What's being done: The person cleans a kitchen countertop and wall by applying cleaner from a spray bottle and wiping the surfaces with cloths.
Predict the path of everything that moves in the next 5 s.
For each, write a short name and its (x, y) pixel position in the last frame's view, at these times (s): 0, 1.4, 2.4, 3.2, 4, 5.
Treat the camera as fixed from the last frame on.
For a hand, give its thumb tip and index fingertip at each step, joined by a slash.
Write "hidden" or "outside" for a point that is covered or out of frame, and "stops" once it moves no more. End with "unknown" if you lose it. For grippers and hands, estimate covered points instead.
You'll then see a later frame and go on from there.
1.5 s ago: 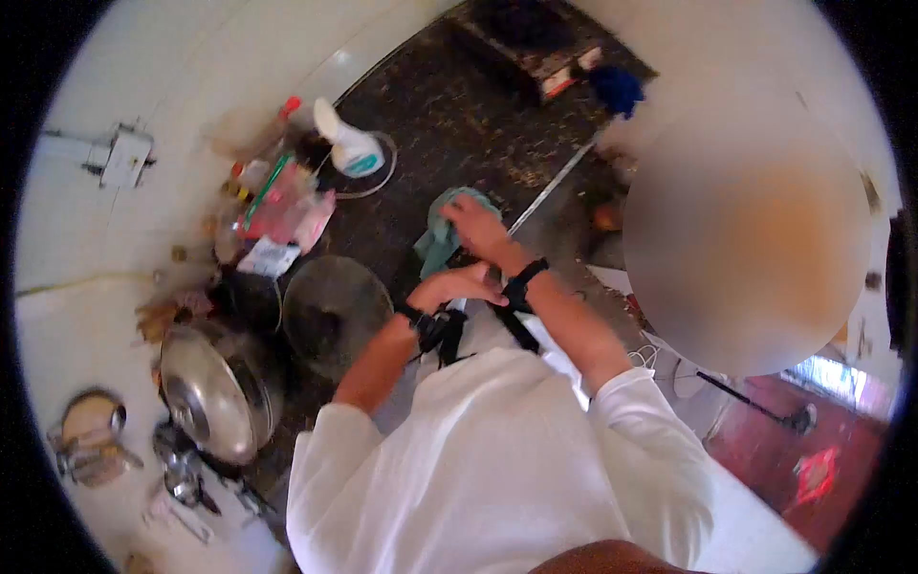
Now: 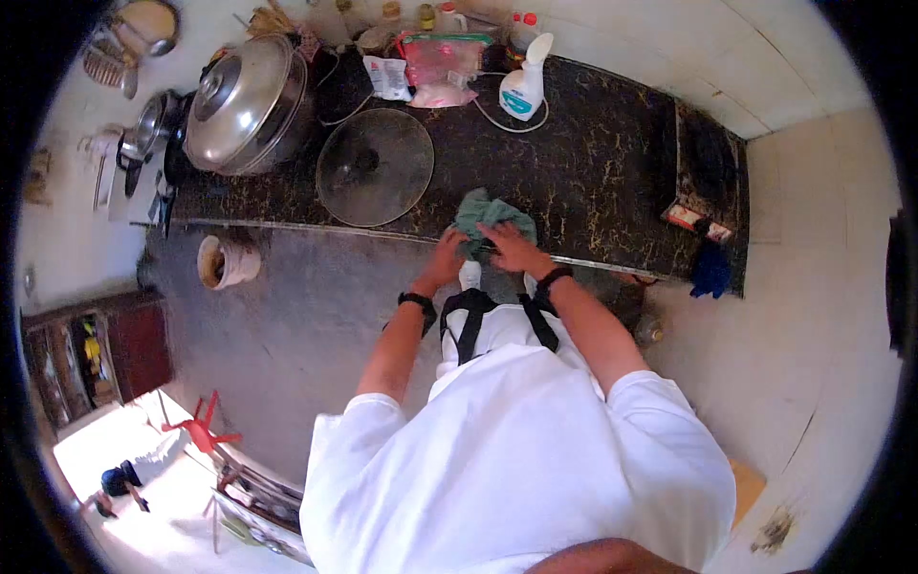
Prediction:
green cloth: (488, 222) (543, 239) (524, 250) (620, 261) (615, 248) (499, 233)
left hand: (461, 256)/(469, 239) (532, 272)/(534, 260) (499, 270)/(478, 258) (606, 285)/(610, 258) (618, 280)/(629, 253) (464, 217)/(451, 194)
right hand: (494, 258)/(478, 224) (550, 241)/(564, 239) (549, 249)/(535, 229) (650, 280)/(643, 261) (639, 269)/(633, 256) (539, 258)/(537, 249)

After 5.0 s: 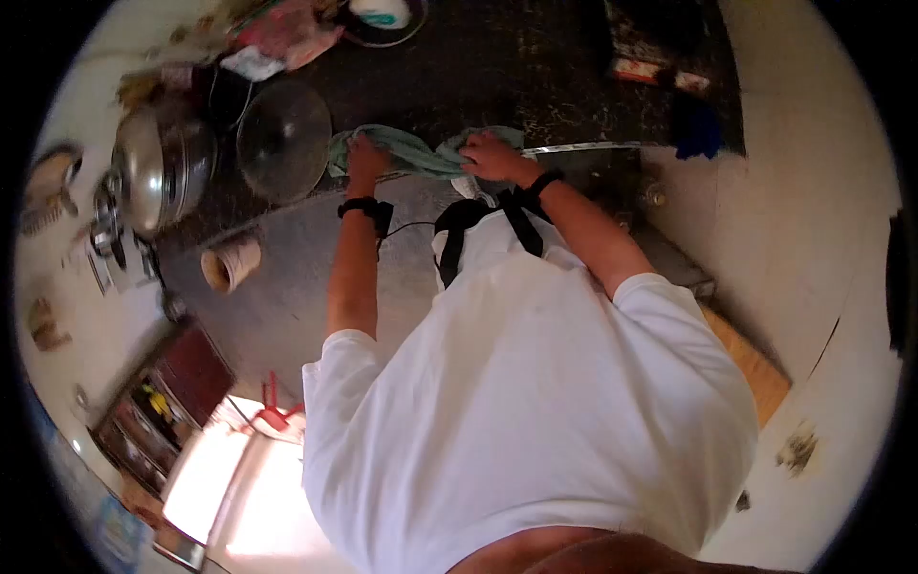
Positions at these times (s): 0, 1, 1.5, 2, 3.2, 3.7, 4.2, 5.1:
green cloth: (420, 152) (517, 147) (419, 146) (424, 120) (475, 49) (460, 99) (445, 121) (494, 101)
left hand: (384, 149)/(363, 131) (509, 134)/(515, 104) (393, 139)/(380, 119) (388, 185)/(380, 152) (451, 68)/(452, 50) (448, 112)/(455, 92) (421, 146)/(429, 121) (497, 149)/(514, 114)
right hand: (467, 166)/(465, 155) (532, 178)/(545, 163) (453, 151)/(462, 137) (417, 163)/(420, 131) (466, 60)/(471, 41) (461, 111)/(473, 117) (468, 110)/(479, 116) (502, 155)/(506, 147)

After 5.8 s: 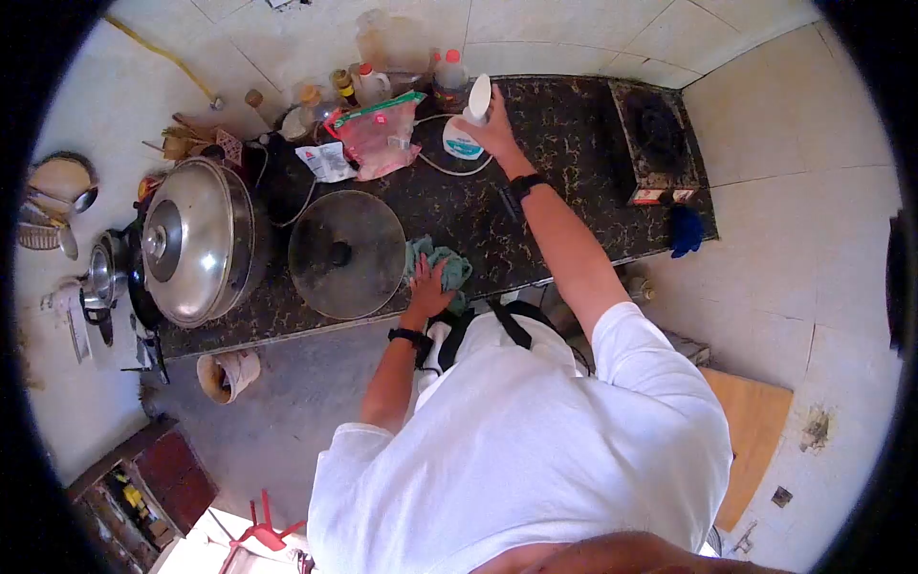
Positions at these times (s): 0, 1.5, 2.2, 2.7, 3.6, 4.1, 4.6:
green cloth: (435, 267) (506, 227) (565, 214) (523, 219) (468, 240) (443, 265) (570, 221)
white spray bottle: (466, 129) (640, 232) (648, 244) (645, 248) (577, 198) (523, 143) (531, 153)
left hand: (455, 295)/(446, 260) (523, 265)/(528, 233) (575, 251)/(584, 222) (538, 252)/(540, 220) (487, 262)/(480, 232) (472, 280)/(453, 252) (570, 260)/(583, 237)
right hand: (455, 119)/(488, 84) (648, 194)/(650, 179) (654, 199)/(652, 193) (654, 203)/(652, 200) (579, 180)/(587, 163) (521, 140)/(541, 114) (608, 194)/(621, 174)

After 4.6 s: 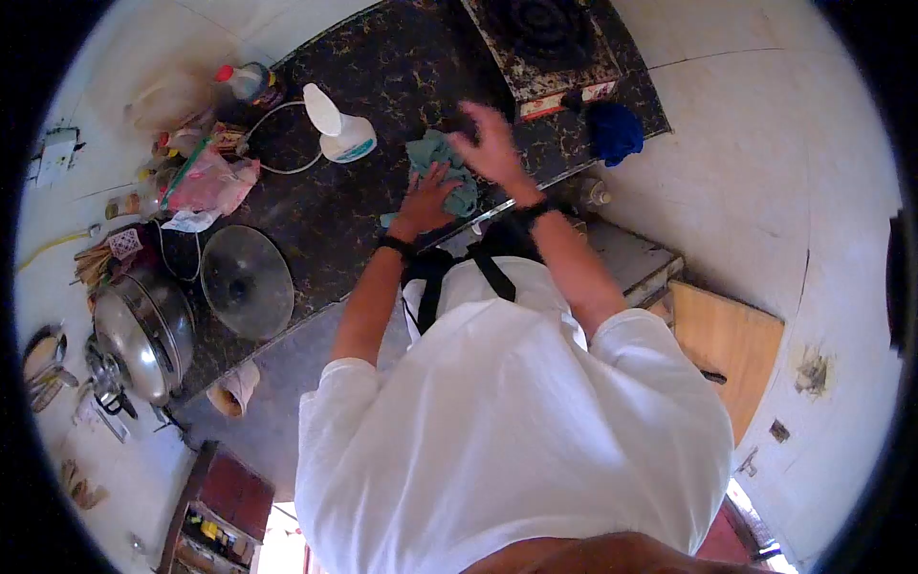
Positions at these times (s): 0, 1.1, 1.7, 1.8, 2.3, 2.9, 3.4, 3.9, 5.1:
green cloth: (438, 172) (407, 186) (368, 222) (372, 211) (403, 175) (407, 165) (389, 184) (391, 191) (435, 165)
dark blue cloth: (614, 132) (603, 133) (539, 97) (523, 88) (518, 93) (519, 102) (520, 100) (525, 124) (566, 110)
left hand: (450, 218)/(459, 185) (440, 212)/(427, 180) (410, 223)/(377, 203) (417, 219)/(385, 196) (429, 201)/(421, 168) (437, 195)/(433, 161) (416, 211)/(412, 181) (423, 214)/(412, 181) (461, 197)/(460, 164)
right hand: (452, 139)/(467, 104) (597, 131)/(614, 116) (541, 90)/(555, 67) (521, 89)/(527, 67) (524, 83)/(527, 68) (521, 81)/(534, 70) (522, 88)/(531, 77) (522, 97)/(533, 90) (607, 99)/(589, 87)

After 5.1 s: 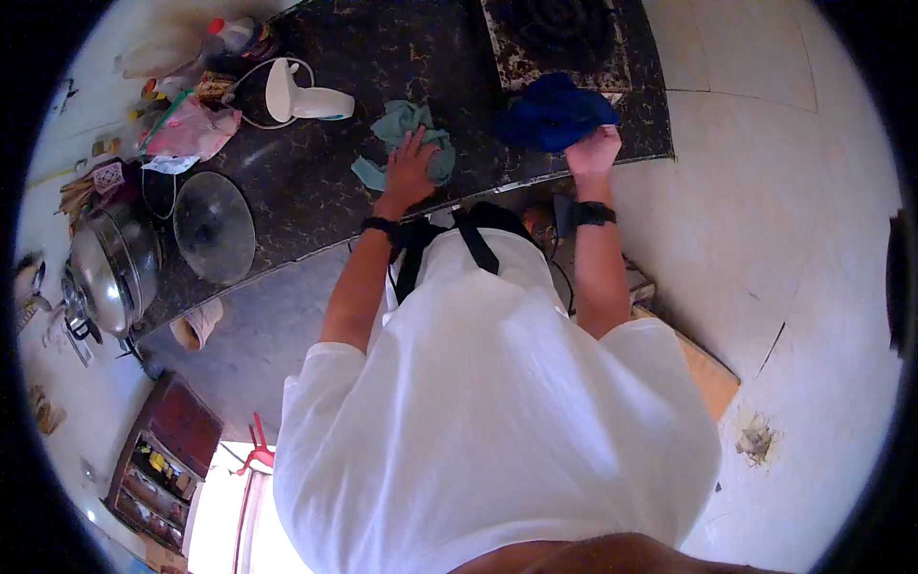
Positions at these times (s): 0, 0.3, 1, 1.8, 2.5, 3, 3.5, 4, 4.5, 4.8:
green cloth: (410, 143) (348, 184) (392, 148) (378, 152) (395, 139) (301, 228) (299, 221) (298, 214) (367, 153) (359, 164)
white spray bottle: (308, 99) (308, 99) (308, 99) (308, 99) (308, 99) (308, 99) (311, 88) (334, 93) outside outside
dark blue cloth: (554, 115) (550, 112) (525, 114) (533, 139) (644, 111) (639, 121) stops
left hand: (430, 180)/(436, 148) (375, 214)/(366, 183) (408, 184)/(414, 153) (402, 188)/(401, 153) (422, 168)/(416, 131) (338, 242)/(309, 225) (336, 235)/(308, 214) (338, 223)/(311, 203) (396, 182)/(394, 152) (381, 201)/(382, 170)
right hand: (605, 113)/(588, 95) (600, 105)/(589, 88) (524, 91)/(532, 76) (564, 131)/(571, 117) (610, 88)/(638, 76) (307, 129)/(324, 51) (283, 87)/(309, 52) (314, 66)/(344, 32) unknown

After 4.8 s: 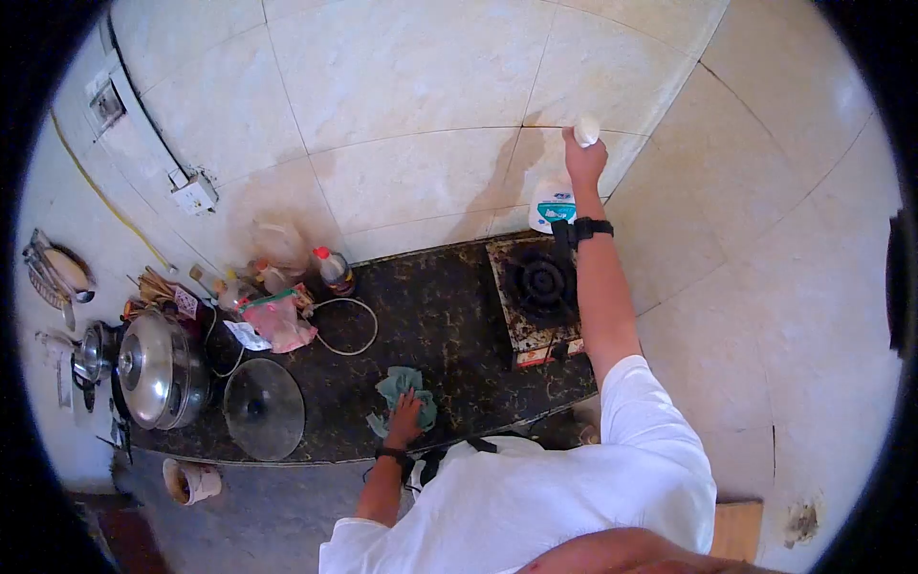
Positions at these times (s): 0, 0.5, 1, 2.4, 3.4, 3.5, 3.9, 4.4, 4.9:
green cloth: (404, 397) (397, 408) (402, 401) (369, 407) (363, 393) (355, 409) (407, 394) (398, 402) (409, 384)
white spray bottle: (556, 194) (478, 219) (574, 243) (490, 258) (473, 272) (438, 282) (367, 315) (402, 316) (407, 309)
left hand: (418, 428)/(421, 405) (410, 433)/(414, 413) (421, 426)/(421, 405) (399, 409)/(368, 394) (395, 399)/(369, 385) (384, 409)/(356, 400) (450, 410)/(442, 388) (420, 433)/(413, 409) (431, 412)/(421, 386)
right hand: (563, 129)/(574, 134) (484, 160)/(490, 158) (581, 195)/(586, 197) (497, 219)/(496, 208) (471, 243)/(485, 228) (433, 268)/(449, 244) (355, 309)/(364, 287) (391, 313)/(405, 298) (400, 324)/(423, 295)

